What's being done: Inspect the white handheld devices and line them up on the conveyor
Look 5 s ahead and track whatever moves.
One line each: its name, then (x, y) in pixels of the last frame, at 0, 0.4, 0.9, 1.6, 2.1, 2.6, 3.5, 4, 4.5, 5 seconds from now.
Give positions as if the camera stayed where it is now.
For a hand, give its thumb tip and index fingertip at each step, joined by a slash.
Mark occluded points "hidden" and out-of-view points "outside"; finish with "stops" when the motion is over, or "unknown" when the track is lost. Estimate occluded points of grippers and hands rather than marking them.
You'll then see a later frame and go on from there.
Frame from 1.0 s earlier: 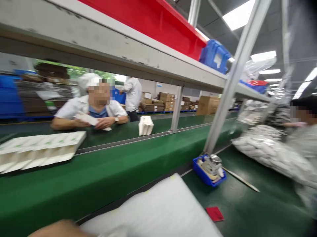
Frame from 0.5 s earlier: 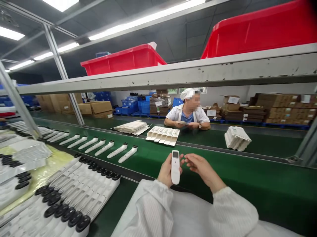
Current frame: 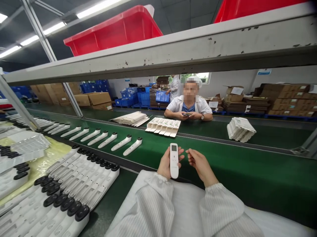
white handheld device: (174, 161) (173, 160) (174, 161) (179, 160) (184, 160) (193, 160) (288, 187) stops
white handheld device: (132, 147) (132, 147) (132, 147) (132, 147) (161, 151) (169, 153) (187, 157) (191, 160) (273, 186) (273, 186)
white handheld device: (121, 143) (121, 143) (121, 143) (121, 143) (121, 143) (121, 143) (165, 150) (171, 153) (181, 154) (185, 158)
white handheld device: (107, 140) (107, 140) (107, 140) (107, 140) (107, 140) (107, 140) (107, 140) (107, 140) (107, 140) (165, 151)
left hand: (172, 146)/(180, 148) (170, 146)/(180, 147) (171, 146)/(181, 148) (178, 152)/(177, 144) (160, 158)/(160, 150) (167, 149)/(173, 149) (162, 158)/(163, 150) (167, 151)/(172, 150) (180, 151)/(179, 150) (161, 160)/(162, 150)
right hand: (189, 149)/(186, 154) (185, 152)/(184, 155) (184, 153)/(182, 155) (180, 159)/(177, 156) (186, 153)/(181, 156) (190, 157)/(191, 161) (187, 151)/(183, 154) (187, 154)/(186, 156) (183, 154)/(181, 151) (186, 151)/(182, 154)

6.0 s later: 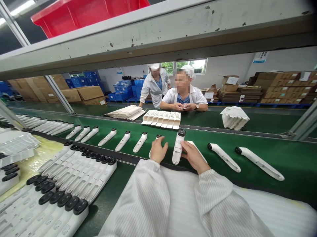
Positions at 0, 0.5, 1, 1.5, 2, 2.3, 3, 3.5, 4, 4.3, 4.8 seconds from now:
white handheld device: (178, 146) (182, 149) (211, 155) (287, 170) stops
white handheld device: (155, 145) (166, 145) (177, 145) (178, 150) (184, 145) (197, 149) (273, 170) stops
white handheld device: (140, 142) (140, 142) (140, 142) (162, 140) (168, 146) (175, 145) (183, 151) (184, 146) (282, 170) stops
white handheld device: (123, 140) (123, 140) (123, 140) (123, 140) (123, 140) (123, 140) (162, 144) (169, 147) (179, 149) (182, 151) (190, 152)
white handheld device: (107, 137) (107, 137) (107, 137) (107, 137) (107, 137) (107, 137) (107, 137) (107, 137) (155, 142) (162, 145) (176, 145)
left hand: (167, 144)/(166, 140) (164, 141)/(168, 141) (172, 142)/(173, 140) (161, 145)/(160, 140) (166, 140)/(174, 142) (175, 143)/(175, 142) (161, 152)/(161, 142) (168, 140)/(173, 142) (159, 147)/(158, 139) (162, 143)/(163, 140) (176, 143)/(174, 140)
right hand: (181, 141)/(177, 145) (180, 150)/(180, 149) (177, 143)/(175, 142) (180, 142)/(177, 146) (186, 149)/(185, 147) (176, 145)/(176, 141) (180, 145)/(179, 148) (184, 145)/(185, 139) (180, 142)/(176, 146) (179, 145)/(178, 149) (177, 144)/(176, 142)

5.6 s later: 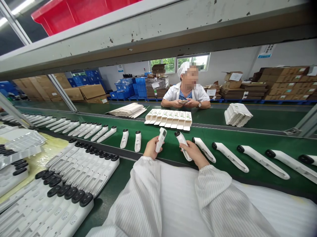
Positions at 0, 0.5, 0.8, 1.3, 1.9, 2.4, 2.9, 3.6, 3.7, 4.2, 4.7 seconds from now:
white handheld device: (183, 145) (217, 153) (258, 162) stops
white handheld device: (161, 140) (176, 141) (180, 144) (182, 141) (213, 147) (276, 158) stops
white handheld device: (138, 141) (138, 141) (147, 138) (166, 142) (177, 141) (180, 146) (187, 148) (200, 151) stops
white handheld device: (124, 138) (124, 138) (124, 138) (124, 138) (124, 138) (156, 140) (172, 142) (177, 147) (179, 148) (188, 151) (199, 154)
white handheld device: (106, 134) (106, 134) (106, 134) (106, 134) (106, 134) (106, 134) (106, 134) (148, 138) (150, 138) (169, 140) (175, 143)
white handheld device: hidden hidden hidden (136, 141) (136, 141) (136, 141) (136, 141) (136, 141) (136, 141) (136, 141) (149, 138)
left hand: (159, 140)/(162, 136) (176, 139)/(175, 138) (161, 140)/(158, 134) (164, 139)/(170, 138) (175, 139)/(174, 136) (157, 147)/(156, 138) (173, 138)/(174, 137) (149, 145)/(147, 139) (151, 144)/(150, 138) (173, 137)/(174, 137) (152, 145)/(150, 137)
right hand: (180, 143)/(180, 145) (177, 141)/(177, 137) (182, 137)/(180, 141) (182, 146)/(182, 144) (180, 139)/(177, 138) (180, 139)/(179, 143) (177, 141)/(177, 138) (180, 139)/(177, 143) (179, 141)/(178, 144) (178, 141)/(179, 137) (179, 138)/(177, 141)

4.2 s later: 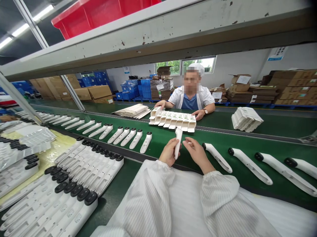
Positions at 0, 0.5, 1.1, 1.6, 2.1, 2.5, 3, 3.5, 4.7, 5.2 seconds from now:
white handheld device: (197, 154) (209, 159) stops
white handheld device: (177, 142) (184, 146) (190, 146) (290, 168) stops
white handheld device: (146, 142) (154, 139) (170, 147) (184, 146) (192, 143) (219, 151) (288, 168) stops
white handheld device: (136, 139) (136, 139) (136, 139) (156, 139) (179, 144) (190, 145) (191, 144) (287, 170) stops
white handheld device: (128, 137) (128, 137) (128, 137) (128, 137) (128, 137) (159, 137) (175, 144) (186, 144) (284, 171) (284, 171)
white handheld device: hidden (128, 139) (128, 139) (128, 139) (128, 139) (128, 139) (128, 139) (163, 139) (188, 143) (197, 147)
white handheld device: hidden (122, 138) (122, 138) (122, 138) (122, 138) (122, 138) (122, 138) (122, 138) (172, 144) (186, 141)
white handheld device: hidden hidden hidden hidden (128, 136) (128, 136) (128, 136) (128, 136) (128, 136) (160, 136)
left hand: (179, 139)/(179, 139) (156, 146)/(155, 139) (176, 140)/(178, 142) (157, 146)/(156, 139) (179, 141)/(181, 140) (166, 145)/(163, 136) (175, 140)/(178, 141) (164, 148)/(164, 140) (171, 141)/(175, 140) (171, 145)/(168, 138)
right hand: (184, 143)/(184, 139) (185, 141)/(182, 144) (191, 145)/(192, 141) (186, 140)/(182, 143) (188, 143)/(189, 139) (188, 139)/(184, 140) (191, 145)/(190, 141) (188, 138)/(184, 140) (188, 149)/(188, 147) (186, 139)/(183, 139)

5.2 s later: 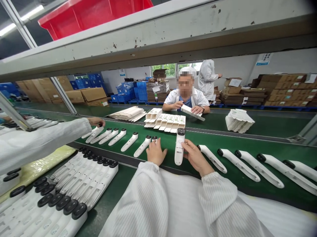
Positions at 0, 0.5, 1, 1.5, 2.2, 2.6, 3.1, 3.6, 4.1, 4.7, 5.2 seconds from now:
white handheld device: (210, 154) (278, 174) (278, 174) (278, 174) (278, 174) (278, 174) (278, 174) (278, 174) (278, 174) (278, 174) hidden
white handheld device: (180, 146) (183, 147) (211, 154) (284, 175) stops
white handheld device: (154, 140) (167, 146) (180, 146) (182, 147) (200, 159) stops
white handheld device: (142, 146) (142, 146) (158, 145) (171, 147) (181, 153) (211, 159) (290, 173) stops
white handheld device: (129, 142) (129, 142) (129, 142) (129, 142) (161, 142) (173, 148) (178, 152) (221, 160) (292, 173) stops
white handheld device: (117, 137) (117, 137) (117, 137) (117, 137) (117, 137) (117, 137) (153, 142) (176, 146) (178, 152) (219, 162) (272, 175)
white handheld device: hidden hidden hidden (123, 141) (123, 141) (123, 141) (123, 141) (123, 141) (158, 142) (176, 148) (178, 154)
white handheld device: hidden hidden hidden hidden hidden (125, 143) (125, 143) (125, 143) (125, 143) (125, 143) (162, 144)
left hand: (166, 148)/(164, 141) (166, 143)/(170, 141) (167, 144)/(165, 139) (171, 143)/(174, 144) (163, 146)/(163, 142) (176, 145)/(175, 141) (152, 149)/(152, 142) (181, 152)/(178, 144) (157, 148)/(156, 142) (175, 144)/(177, 141) (163, 144)/(164, 140)
right hand: (181, 142)/(179, 142) (185, 151)/(184, 148) (181, 143)/(179, 141) (185, 148)/(184, 144) (181, 149)/(181, 150) (177, 146)/(177, 143) (181, 144)/(178, 147) (178, 146)/(178, 143) (181, 143)/(178, 147) (179, 146)/(178, 142) (179, 147)/(177, 149)

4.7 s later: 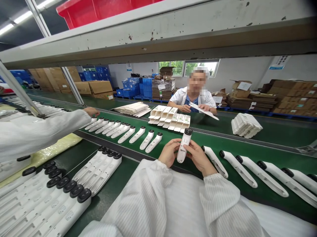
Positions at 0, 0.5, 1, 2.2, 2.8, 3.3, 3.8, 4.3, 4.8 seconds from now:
white handheld device: (228, 162) (287, 181) stops
white handheld device: (184, 145) (185, 151) (192, 147) (228, 164) stops
white handheld device: (154, 142) (167, 141) (173, 145) hidden (218, 161) stops
white handheld device: (147, 140) (147, 140) (147, 140) (185, 145) (204, 154) (221, 162) stops
white handheld device: (137, 135) (137, 135) (137, 135) (167, 136) (183, 140) (188, 146) (199, 152) (213, 160) (213, 160)
white handheld device: (127, 134) (127, 134) (127, 134) (127, 134) (127, 134) (168, 141) (187, 141) (198, 152) (204, 158)
white handheld device: hidden hidden hidden (147, 137) (147, 137) (147, 137) (147, 137) (147, 137) (181, 145)
white handheld device: hidden hidden hidden (141, 135) (141, 135) (141, 135) (141, 135) (141, 135) (166, 142)
left hand: (179, 143)/(181, 140) (167, 141)/(168, 138) (172, 139)/(177, 142) (174, 143)/(173, 138) (185, 149)/(181, 139) (168, 149)/(164, 146) (178, 142)/(179, 139) (162, 147)/(162, 144) (171, 154)/(168, 149)
right hand: (183, 145)/(182, 140) (182, 146)/(181, 147) (188, 148)/(190, 143) (187, 143)/(181, 142) (187, 143)/(187, 142) (187, 145)/(184, 147) (189, 140)/(184, 140) (183, 148)/(180, 141) (183, 155)/(184, 150)

